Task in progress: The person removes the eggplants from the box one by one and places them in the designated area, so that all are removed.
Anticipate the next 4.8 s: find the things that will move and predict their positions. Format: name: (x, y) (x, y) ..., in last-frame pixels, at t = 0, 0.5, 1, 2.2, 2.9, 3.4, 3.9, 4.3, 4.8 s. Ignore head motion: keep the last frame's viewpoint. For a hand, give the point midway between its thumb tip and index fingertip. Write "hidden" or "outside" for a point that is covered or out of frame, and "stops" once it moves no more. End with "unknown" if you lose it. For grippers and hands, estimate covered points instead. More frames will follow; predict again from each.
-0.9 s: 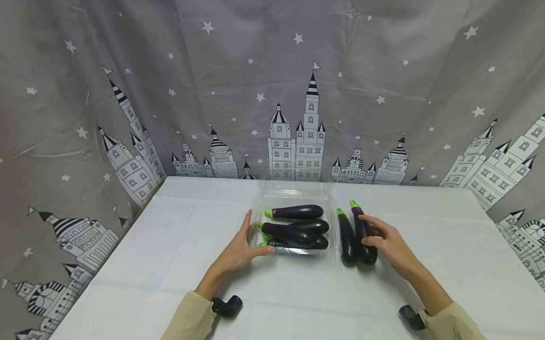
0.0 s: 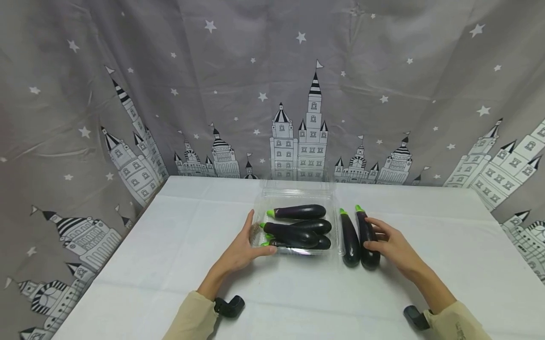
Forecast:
right hand: (353, 230) (352, 232) (356, 233) (356, 233) (358, 234) (361, 231) (361, 224) (348, 224) (334, 231)

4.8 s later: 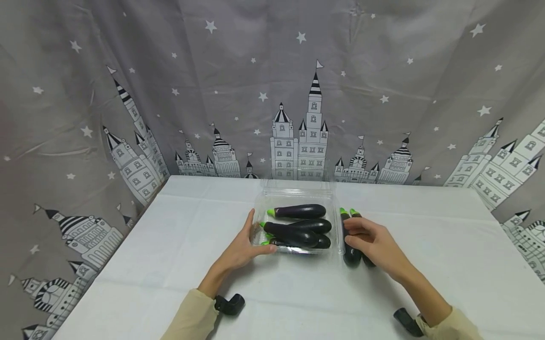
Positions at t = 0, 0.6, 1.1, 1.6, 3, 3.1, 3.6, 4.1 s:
right hand: (334, 230) (318, 236) (306, 236) (291, 229) (271, 229) stops

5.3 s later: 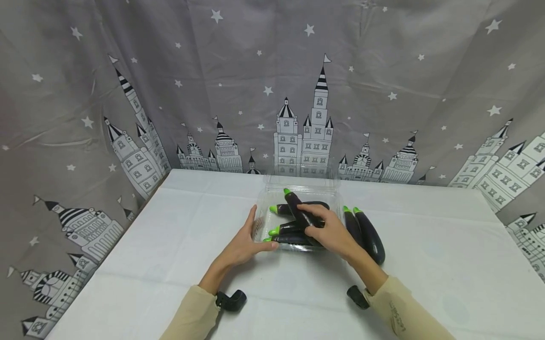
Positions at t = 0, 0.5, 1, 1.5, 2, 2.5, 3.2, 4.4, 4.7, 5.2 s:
dark purple eggplant: (303, 217) (308, 216) (315, 218) (319, 218) (327, 219) (343, 224) (370, 231) (393, 236) (394, 241) (392, 241)
right hand: (291, 218) (293, 216) (305, 214) (307, 216) (313, 218) (329, 225) (356, 227) (379, 231) (377, 235) (375, 235)

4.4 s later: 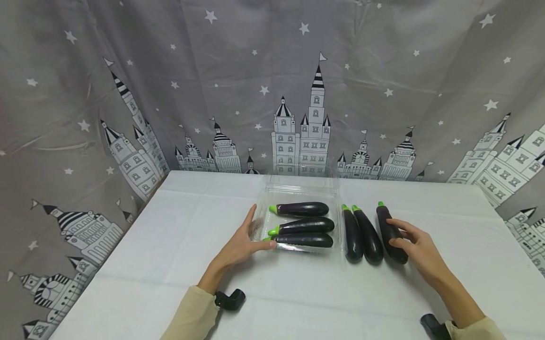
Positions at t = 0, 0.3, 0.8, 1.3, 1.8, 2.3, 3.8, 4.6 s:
right hand: (377, 229) (376, 233) (374, 233) (378, 235) (377, 235) (377, 234) (380, 229) (356, 234)

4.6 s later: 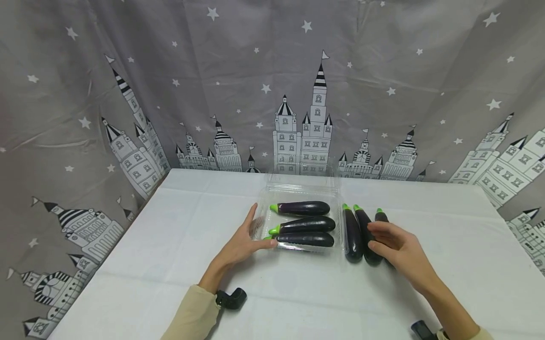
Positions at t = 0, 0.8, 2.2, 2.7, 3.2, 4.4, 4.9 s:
right hand: (357, 233) (336, 236) (288, 230) (288, 232) (288, 234) (288, 229) (288, 230)

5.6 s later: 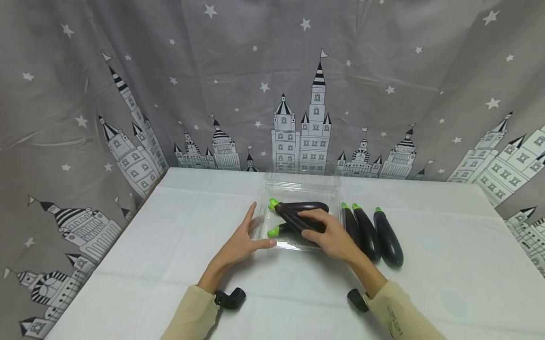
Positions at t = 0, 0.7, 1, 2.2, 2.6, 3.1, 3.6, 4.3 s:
dark purple eggplant: (297, 222) (310, 211) (312, 212) (316, 212) (316, 211) (322, 214) (346, 219) (386, 232)
right hand: (289, 223) (298, 208) (299, 209) (304, 207) (304, 207) (309, 210) (332, 215) (370, 226)

